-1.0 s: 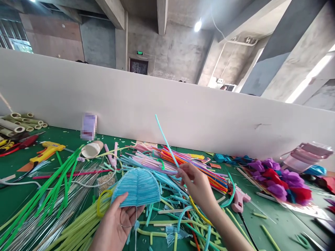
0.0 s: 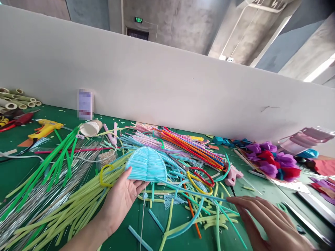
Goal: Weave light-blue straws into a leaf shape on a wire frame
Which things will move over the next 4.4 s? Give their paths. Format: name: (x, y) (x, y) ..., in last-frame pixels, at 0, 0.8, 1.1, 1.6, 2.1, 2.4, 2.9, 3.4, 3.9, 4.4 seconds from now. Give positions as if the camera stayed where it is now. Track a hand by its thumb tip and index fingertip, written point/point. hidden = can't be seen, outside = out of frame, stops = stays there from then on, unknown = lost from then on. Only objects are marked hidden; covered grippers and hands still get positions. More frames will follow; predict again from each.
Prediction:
light-blue woven leaf on a wire frame: (147, 165) (148, 166) (152, 169) (154, 173) (155, 174) (156, 178) (154, 178) stops
light-blue fuzzy straw: (192, 192) (186, 191) (179, 190) (161, 193) (160, 195) (162, 196) (157, 196) stops
left hand: (134, 168)/(143, 164) (132, 169)/(143, 163) (134, 171)/(146, 167) (147, 184)/(144, 174) (155, 185)/(148, 172) (160, 195)/(150, 174) (144, 194)/(143, 199) (144, 195)/(142, 201) (143, 195)/(141, 201) (144, 193)/(148, 195)
right hand: (236, 211)/(227, 200) (233, 206)/(225, 199) (218, 205)/(212, 197) (169, 200)/(163, 196) (166, 195)/(164, 197) (171, 195)/(169, 198) (173, 194)/(168, 196) (170, 194)/(167, 197) (169, 195)/(167, 200) (169, 193)/(166, 196)

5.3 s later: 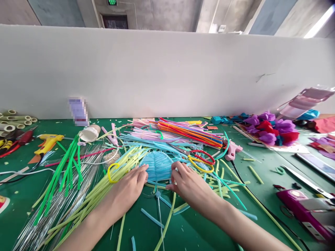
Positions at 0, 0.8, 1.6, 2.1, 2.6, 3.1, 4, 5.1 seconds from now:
light-blue woven leaf on a wire frame: (157, 167) (152, 168) (150, 166) (150, 165) (154, 164) (154, 163) (154, 164) (147, 164)
light-blue fuzzy straw: (161, 186) (166, 190) (160, 173) (160, 161) (154, 158) (145, 164) (133, 179) (136, 172)
left hand: (139, 180)/(146, 181) (134, 181)/(137, 181) (137, 178)/(139, 178) (142, 179)/(143, 181) (154, 173)/(153, 171) (152, 170)/(150, 172) (134, 180)/(131, 183) (135, 166)/(134, 163)
right hand: (169, 187)/(173, 180) (187, 200)/(168, 191) (161, 176)/(157, 180) (159, 176)/(156, 179) (157, 177)/(156, 179) (154, 178)/(151, 177) (178, 164)/(181, 170) (167, 184)/(167, 179)

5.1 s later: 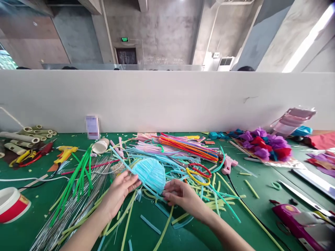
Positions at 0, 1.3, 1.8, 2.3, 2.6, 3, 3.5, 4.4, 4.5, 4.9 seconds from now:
light-blue woven leaf on a wire frame: (150, 174) (158, 151) (137, 152) (137, 151) (134, 148) (130, 145) (135, 146) (152, 155) stops
light-blue fuzzy straw: (140, 181) (162, 134) (147, 134) (145, 134) (141, 131) (137, 127) (143, 128) (158, 136) stops
scissors with red and yellow handles: (195, 172) (195, 172) (188, 170) (193, 172) (193, 153) (184, 148) (174, 158) (178, 154) stops
left hand: (139, 175)/(138, 173) (148, 145)/(147, 141) (133, 140)/(131, 138) (132, 138)/(130, 138) (128, 137)/(127, 136) (122, 135)/(121, 134) (127, 135)/(126, 134) (144, 141)/(143, 139) stops
right hand: (166, 192)/(167, 189) (175, 147)/(173, 148) (191, 179)/(187, 163) (199, 174)/(190, 161) (191, 157)/(192, 154) (182, 157)/(186, 147) (166, 165)/(171, 157) (172, 153)/(170, 156) stops

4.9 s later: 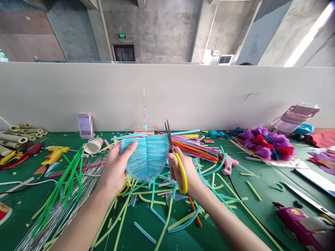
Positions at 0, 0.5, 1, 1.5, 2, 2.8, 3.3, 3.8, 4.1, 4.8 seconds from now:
light-blue woven leaf on a wire frame: (146, 158) (146, 158) (142, 156) (145, 162) (155, 171) (152, 174) (143, 200) (143, 197) (155, 177) (157, 174)
light-blue fuzzy straw: (153, 135) (145, 136) (139, 135) (145, 141) (155, 152) (155, 156) (147, 171) (147, 172) (156, 156) (155, 158)
scissors with red and yellow handles: (174, 154) (175, 155) (177, 153) (178, 187) stops
left hand: (139, 142)/(138, 139) (140, 142)/(139, 139) (135, 140)/(134, 137) (140, 145)/(139, 141) (154, 155)/(153, 151) (140, 143)/(150, 144) (147, 150)/(145, 169) (144, 146)/(144, 167) (132, 141)/(141, 146) (146, 152)/(146, 148)
right hand: (167, 153)/(167, 158) (168, 151)/(168, 161) (170, 150)/(174, 159) (177, 145)/(174, 149) (166, 155)/(167, 162) (163, 158)/(167, 164) (157, 175)/(161, 177) (154, 177)/(158, 177) (164, 160)/(167, 164) (163, 163)/(165, 166)

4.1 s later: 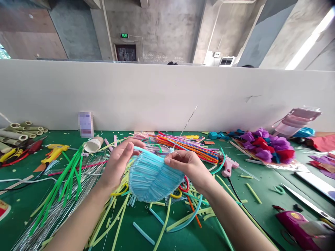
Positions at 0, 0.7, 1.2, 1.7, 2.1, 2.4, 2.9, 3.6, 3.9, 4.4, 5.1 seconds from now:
light-blue woven leaf on a wire frame: (154, 177) (157, 174) (155, 180) (155, 188) (152, 181) (153, 175) (146, 179) (142, 188) (145, 172) (152, 174) (155, 172)
light-blue fuzzy straw: (156, 156) (156, 158) (156, 162) (156, 171) (156, 164) (157, 158) (158, 164) (158, 169) (154, 155) (160, 159) (163, 158)
left hand: (133, 140)/(142, 146) (146, 152)/(147, 148) (145, 155)/(148, 150) (144, 150)/(146, 166) (135, 140)/(142, 150) (148, 154)/(150, 154) (145, 152)/(145, 154) (145, 154)/(142, 155) (142, 149)/(141, 149) (151, 156)/(150, 154) (154, 157)/(152, 151)
right hand: (164, 160)/(167, 165) (163, 163)/(165, 167) (161, 166)/(165, 169) (157, 173)/(162, 176) (160, 167)/(165, 170) (162, 160)/(166, 164) (165, 167)/(167, 176) (159, 174)/(159, 175) (168, 158)/(160, 161) (163, 159)/(169, 167) (170, 149)/(165, 161)

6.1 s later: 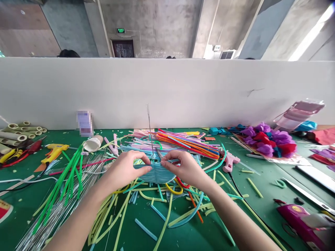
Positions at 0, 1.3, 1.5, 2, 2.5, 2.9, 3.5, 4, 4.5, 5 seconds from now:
light-blue woven leaf on a wire frame: (155, 171) (153, 172) stops
right hand: (162, 162)/(162, 165) (160, 165)/(160, 163) (160, 164)/(161, 163) (166, 157)/(166, 159) (167, 156)/(167, 159) (166, 156)/(165, 161) (167, 158)/(161, 161) (162, 161)/(163, 162) (165, 156)/(163, 158) (167, 160)/(166, 161)

